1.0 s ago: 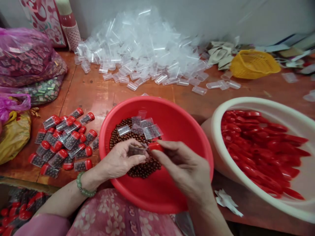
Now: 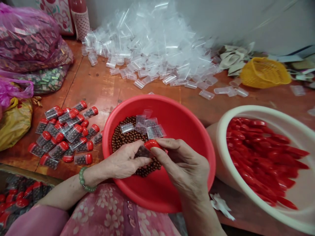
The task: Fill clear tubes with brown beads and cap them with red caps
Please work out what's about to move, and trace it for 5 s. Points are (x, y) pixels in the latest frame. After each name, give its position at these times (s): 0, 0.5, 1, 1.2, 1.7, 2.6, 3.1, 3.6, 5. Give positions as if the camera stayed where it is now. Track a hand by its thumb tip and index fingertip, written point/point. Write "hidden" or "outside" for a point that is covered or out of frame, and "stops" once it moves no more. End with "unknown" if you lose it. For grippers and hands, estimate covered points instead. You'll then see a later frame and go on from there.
clear tube of brown beads: (143, 153) (142, 155) (138, 149) (138, 153) (143, 176) (137, 166) (135, 166) (125, 179) (66, 131)
red cap: (152, 144) (145, 148) (143, 142) (143, 147) (142, 151) (141, 156) (135, 162) (130, 168) (64, 123)
clear tube of brown beads: (156, 132) (156, 132) (156, 132) (156, 132) (156, 132) (156, 132) (156, 132) (156, 132) (156, 146)
left hand: (153, 161)/(158, 152) (149, 163)/(150, 158) (158, 160)/(153, 157) (161, 165)/(153, 163) (153, 147)/(156, 168) (141, 147)/(154, 158) (139, 135)/(149, 159) unknown
right hand: (152, 150)/(154, 144) (150, 156)/(148, 151) (138, 158)/(144, 134) (139, 160)/(142, 137) (145, 169)/(143, 145) (132, 168)/(138, 146) (131, 171)/(139, 143) (137, 178)/(132, 157) (158, 147)/(157, 147)

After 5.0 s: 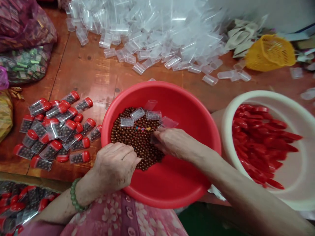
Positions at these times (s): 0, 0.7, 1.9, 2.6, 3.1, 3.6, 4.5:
clear tube of brown beads: (156, 138) hidden (156, 161) (154, 158) (146, 141) (145, 139) (184, 147)
left hand: (138, 159)/(136, 160) (133, 155)/(137, 149) (155, 159)/(158, 151) (150, 160)/(152, 157) (140, 148)/(144, 143) (140, 143)/(138, 135) (169, 153)/(175, 155)
right hand: (158, 140)/(157, 140) (131, 156)/(127, 160) (157, 160)/(154, 145) (155, 132)/(155, 132) (129, 123)/(125, 119) (247, 150)/(267, 141) (229, 152)/(229, 143)

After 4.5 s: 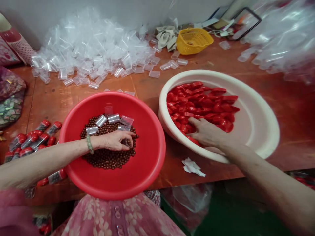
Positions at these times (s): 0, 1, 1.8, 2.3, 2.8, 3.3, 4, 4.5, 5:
clear tube of brown beads: (126, 141) (98, 134) (84, 153) (76, 144) (79, 144) (79, 149) (75, 147) (85, 149) (74, 150)
bunch of red caps: (194, 139) (132, 137) (104, 158) stops
red cap: hidden hidden hidden (108, 149) (99, 132) (82, 141) (87, 138) (94, 142) (91, 143)
left hand: (127, 149)/(132, 150) (105, 139)/(109, 136) (91, 157)/(93, 150) (85, 148)/(87, 142) (86, 149)/(87, 144) (86, 155)/(91, 150) (84, 152)/(87, 146) (98, 150)/(94, 147) (88, 152)/(85, 148)
right hand: (185, 132)/(184, 124) (130, 144)/(130, 141) (94, 149)/(90, 145) (108, 143)/(109, 141) (97, 133)/(97, 127) (77, 151)/(73, 144) (84, 138)/(85, 136) (92, 119)/(94, 120) (91, 132)/(93, 135)

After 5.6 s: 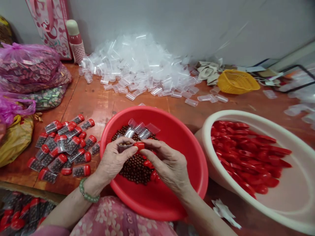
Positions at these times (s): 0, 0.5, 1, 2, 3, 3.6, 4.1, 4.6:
clear tube of brown beads: (125, 147) (124, 147) (129, 152) (126, 154) (129, 154) (129, 155) (130, 159) (121, 168)
red cap: (139, 146) (140, 147) (149, 141) (135, 149) (134, 149) (132, 149) (134, 147) (123, 158)
left hand: (140, 148)/(136, 145) (140, 149)/(135, 147) (144, 155)/(140, 151) (148, 163)/(140, 162) (144, 163)/(144, 162) (153, 166)/(143, 163) (135, 138)/(140, 160) unknown
right hand: (143, 151)/(141, 144) (140, 152)/(137, 139) (154, 141)/(145, 134) (135, 151)/(133, 145) (136, 152)/(133, 147) (126, 164)/(129, 144) (127, 161)/(131, 141) (126, 166)/(122, 145)

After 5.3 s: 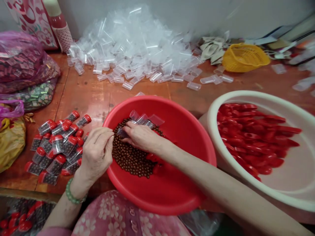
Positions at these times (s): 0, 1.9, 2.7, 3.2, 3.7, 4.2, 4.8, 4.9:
clear tube of brown beads: (123, 133) hidden (130, 153) (129, 163) (130, 159) (133, 153) stops
left hand: (111, 139)/(115, 135) (117, 137)/(122, 136) (140, 160)/(141, 151) (142, 169)/(145, 160) (143, 166)/(142, 158) (147, 164)/(145, 154) stops
right hand: (125, 139)/(126, 133) (122, 162)/(115, 157) (141, 158)/(139, 158) (142, 167)/(134, 160) (150, 159)/(148, 157) (157, 159)/(151, 159) (157, 151)/(156, 153) (158, 149)/(157, 147)

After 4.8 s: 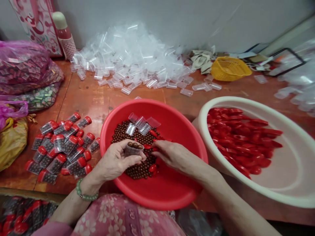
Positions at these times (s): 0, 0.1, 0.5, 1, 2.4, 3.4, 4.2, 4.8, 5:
red cap: (148, 147) (149, 147) (151, 156) (150, 155) (149, 155) (143, 139) (150, 139) (147, 142) (145, 142)
left hand: (147, 159)/(143, 150) (146, 159)/(143, 150) (153, 160)/(146, 151) (150, 159)/(143, 154) (149, 161)/(143, 149) (147, 154)/(147, 154) (146, 151)/(143, 153) (146, 154)/(144, 155) (144, 155)/(143, 157)
right hand: (154, 151)/(154, 153) (154, 148)/(154, 146) (163, 145)/(163, 143) (158, 153)/(148, 150) (149, 158)/(144, 148) (145, 141)/(144, 135) (150, 141)/(148, 136) (147, 145)/(143, 140) (147, 146)/(140, 143)

